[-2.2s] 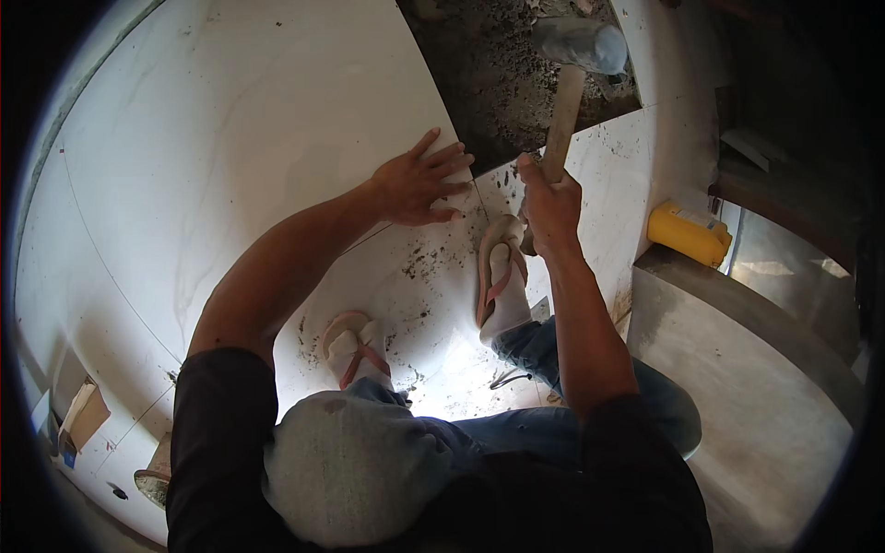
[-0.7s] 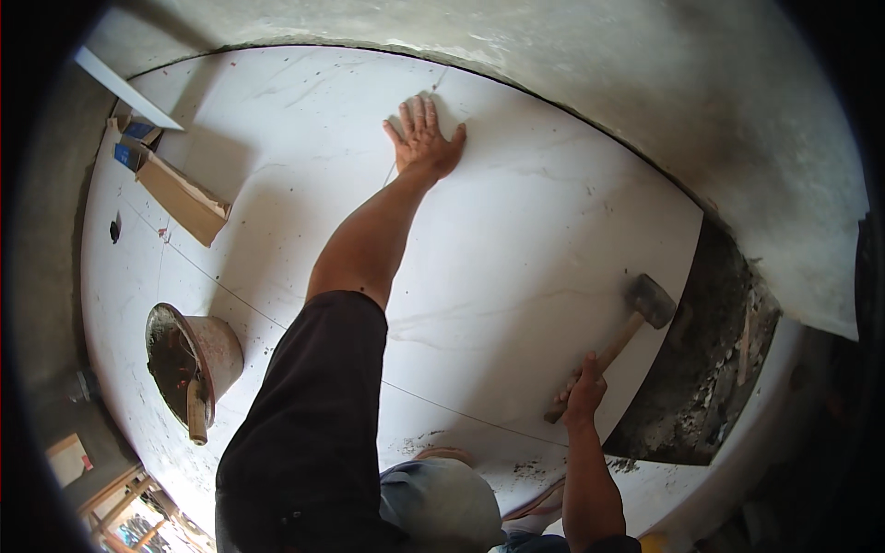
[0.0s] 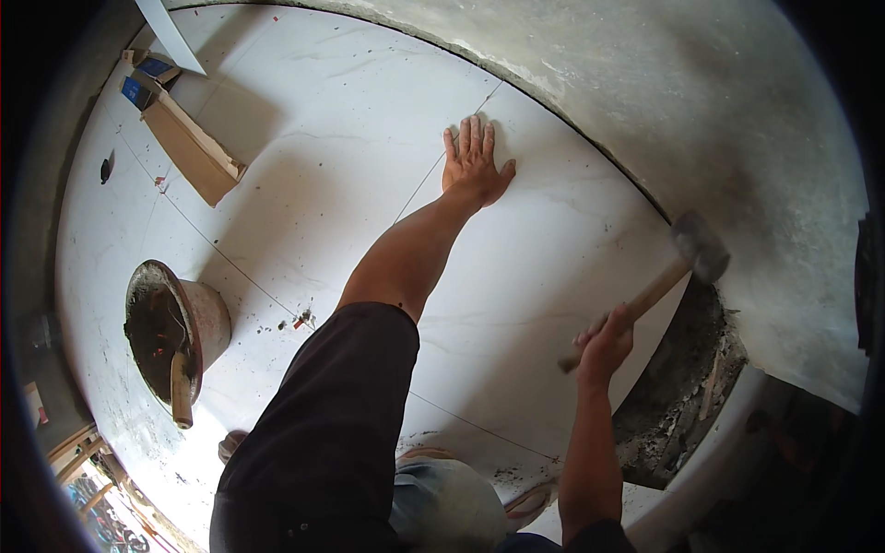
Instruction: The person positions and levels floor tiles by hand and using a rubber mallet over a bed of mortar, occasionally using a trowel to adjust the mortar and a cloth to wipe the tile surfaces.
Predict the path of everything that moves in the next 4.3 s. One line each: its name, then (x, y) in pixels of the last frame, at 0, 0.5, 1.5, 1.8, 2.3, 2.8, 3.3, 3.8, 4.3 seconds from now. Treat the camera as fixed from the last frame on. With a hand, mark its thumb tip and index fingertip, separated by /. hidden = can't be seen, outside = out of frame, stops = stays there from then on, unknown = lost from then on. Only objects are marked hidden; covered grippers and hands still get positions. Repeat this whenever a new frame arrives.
rubber mallet with wooden handle: (666, 281) (642, 273) (637, 290) (657, 276) (677, 300) (651, 326) (642, 353) (569, 362) (562, 365)
right hand: (626, 305)/(606, 322) (632, 311)/(610, 332) (629, 323)/(606, 348) (637, 316)/(615, 342) (657, 331)/(638, 349) (637, 359)/(608, 374) (632, 385)/(600, 405) (563, 376)/(540, 397) (569, 373)/(548, 389)

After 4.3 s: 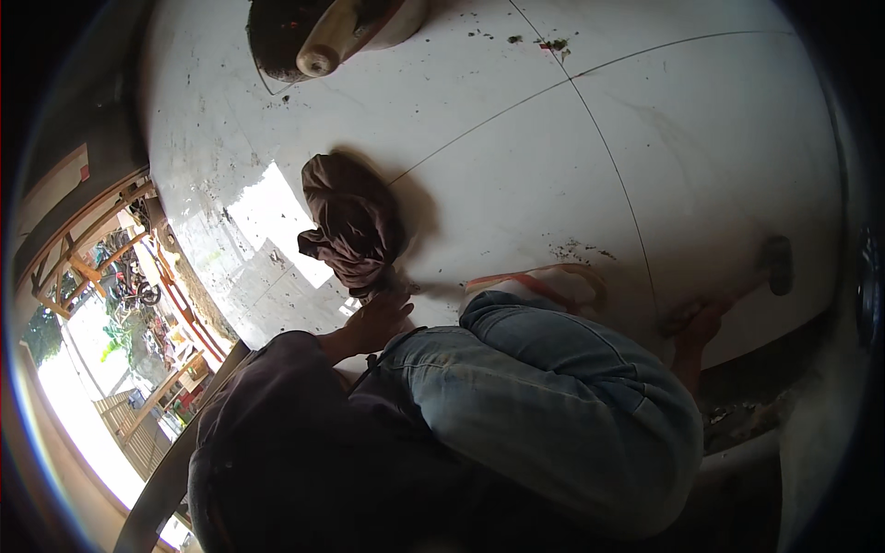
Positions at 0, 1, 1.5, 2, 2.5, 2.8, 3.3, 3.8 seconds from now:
left hand: (402, 330)/(410, 308) (444, 255)/(451, 246) (563, 128)/(575, 80) (554, 155)/(587, 130) (725, 131)/(723, 121) (746, 204)/(751, 212) (785, 353)/(779, 370) (810, 155)/(814, 158)
right hand: (731, 297)/(701, 296) (715, 289)/(704, 307) (628, 470)/(616, 470) (544, 410)/(538, 408) (455, 393)/(446, 389) (390, 317)/(392, 315) (379, 312)/(403, 322) (453, 425)/(454, 427)

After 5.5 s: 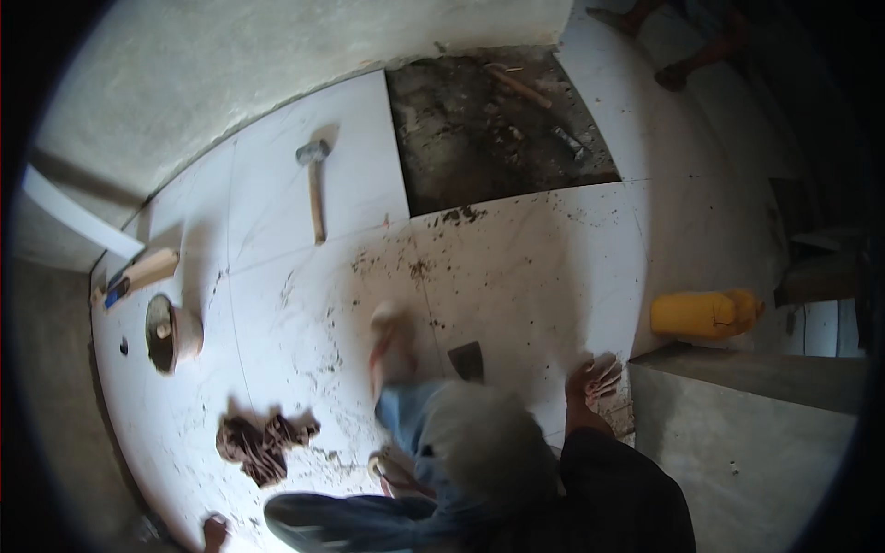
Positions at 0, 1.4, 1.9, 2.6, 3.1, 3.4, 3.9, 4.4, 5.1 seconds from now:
dark brown cloth: (263, 442) (279, 502) (272, 505) (278, 499) stops
small red tile spacer: hidden hidden (372, 537) (372, 537) (372, 537) (372, 537) (358, 534) (299, 445) (237, 274)
left hand: (233, 517)/(225, 509) (269, 526)/(272, 522) (232, 462)/(234, 466) (251, 442)/(243, 453) (314, 514)/(339, 510) outside (328, 494)/(343, 478) (275, 501)/(291, 483) (288, 452)/(289, 447)
right hand: (596, 361)/(621, 360) (431, 173)/(442, 161) (184, 316)/(188, 301) (283, 291)/(293, 284) (239, 322)/(260, 326) (241, 311)/(259, 292) (364, 530)/(358, 524) (359, 478)/(355, 474) (246, 267)/(247, 268)

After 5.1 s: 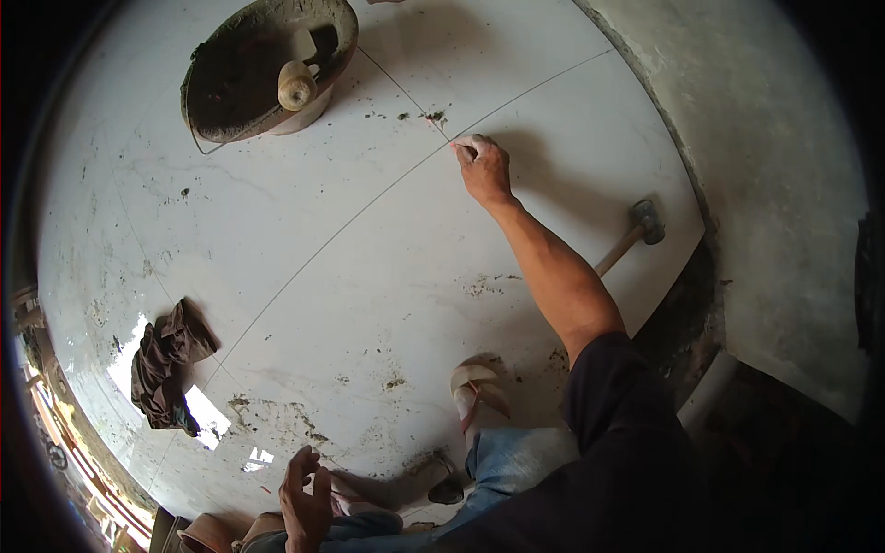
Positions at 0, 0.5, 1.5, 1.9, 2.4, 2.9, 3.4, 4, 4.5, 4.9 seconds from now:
rubber mallet with wooden handle: (628, 241) (628, 241) (628, 241) (628, 241) (620, 234) (554, 185) (636, 188) (650, 195) (626, 186) (662, 220)
left hand: (321, 476)/(310, 453) (345, 474)/(326, 447) (378, 420)/(361, 393) (485, 221)/(474, 183) (471, 218)/(472, 176) (471, 220)/(475, 177) (473, 229)/(478, 189) (467, 234)/(474, 192) stops
right hand: (463, 145)/(461, 144) (467, 153)/(469, 151) (459, 148)/(461, 147) (616, 246)/(640, 256) (606, 238)/(617, 242) (554, 203)/(541, 204) (607, 203)/(581, 218) (632, 211)/(593, 227) (625, 208)/(593, 231) (649, 233)/(607, 232)

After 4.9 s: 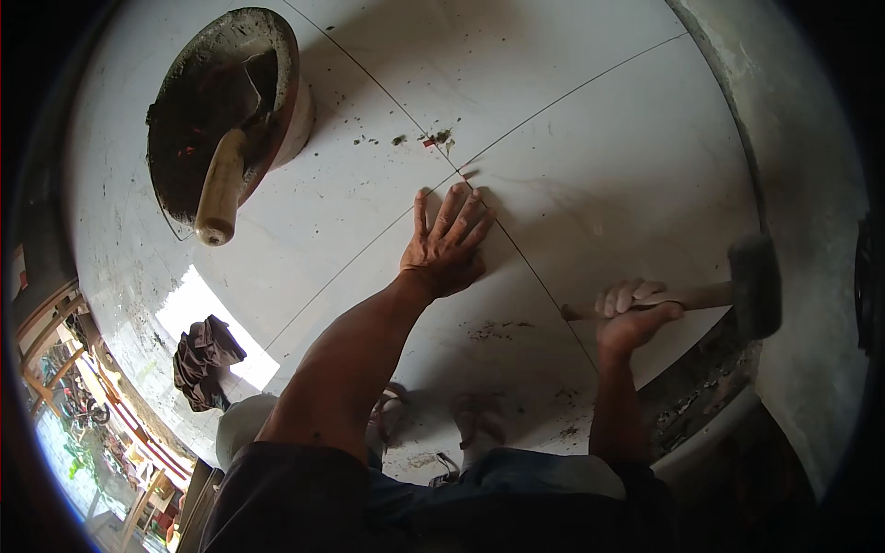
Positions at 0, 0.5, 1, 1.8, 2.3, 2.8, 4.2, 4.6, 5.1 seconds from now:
rubber mallet with wooden handle: (705, 296) (699, 247) (653, 244) (652, 262) (691, 288) (728, 312) (731, 359) (680, 318) (682, 313)
left hand: (477, 261)/(493, 214) (471, 261)/(487, 213) (468, 253)/(486, 205) (479, 257)/(493, 210) (471, 256)/(492, 208) (467, 259)/(484, 210) (518, 272)/(495, 217) stops
right hand: (684, 311)/(637, 293) (686, 274)/(640, 284) (672, 276)/(628, 292) (638, 278)/(616, 294) (666, 293)/(628, 289) (693, 296)/(652, 295) (691, 315)/(656, 312) (671, 307)/(640, 313) (680, 303)/(646, 308)

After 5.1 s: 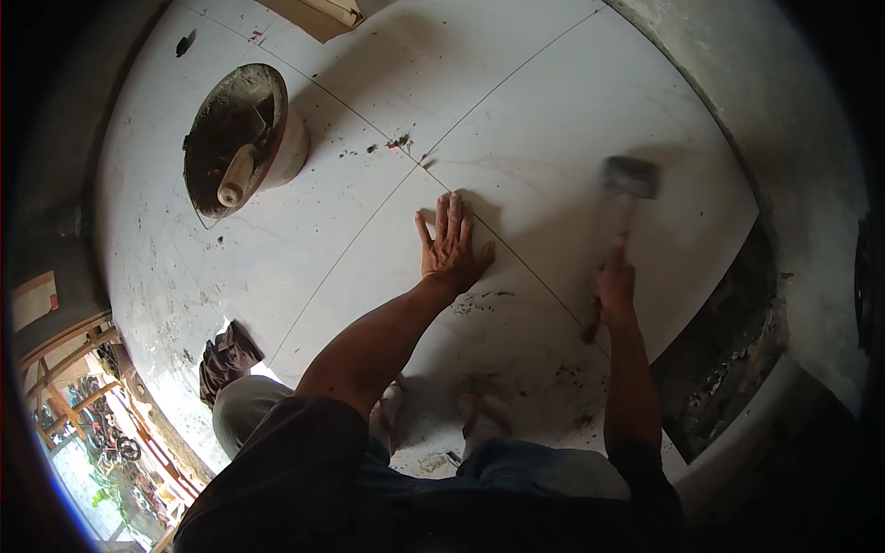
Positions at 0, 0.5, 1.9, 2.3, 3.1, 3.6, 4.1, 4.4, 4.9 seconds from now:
rubber mallet with wooden handle: (624, 220) (607, 231) (616, 225) (613, 223) (610, 222) (634, 256) (724, 377) (596, 320) (610, 281)
left hand: (492, 245)/(466, 199) (502, 152)/(460, 123) (433, 200)/(411, 163) (437, 191)/(414, 156) (506, 291)/(507, 245) (540, 333)/(562, 293) (516, 318)/(544, 286) (477, 271)/(492, 233) (488, 282)/(501, 240)
right hand: (660, 247)/(628, 263) (603, 249)/(581, 274) (606, 242)/(592, 253) (598, 243)/(588, 254) (595, 248)/(584, 244) (622, 288)/(611, 303) (699, 386)/(677, 389) (574, 361)/(570, 367) (609, 318)/(605, 325)

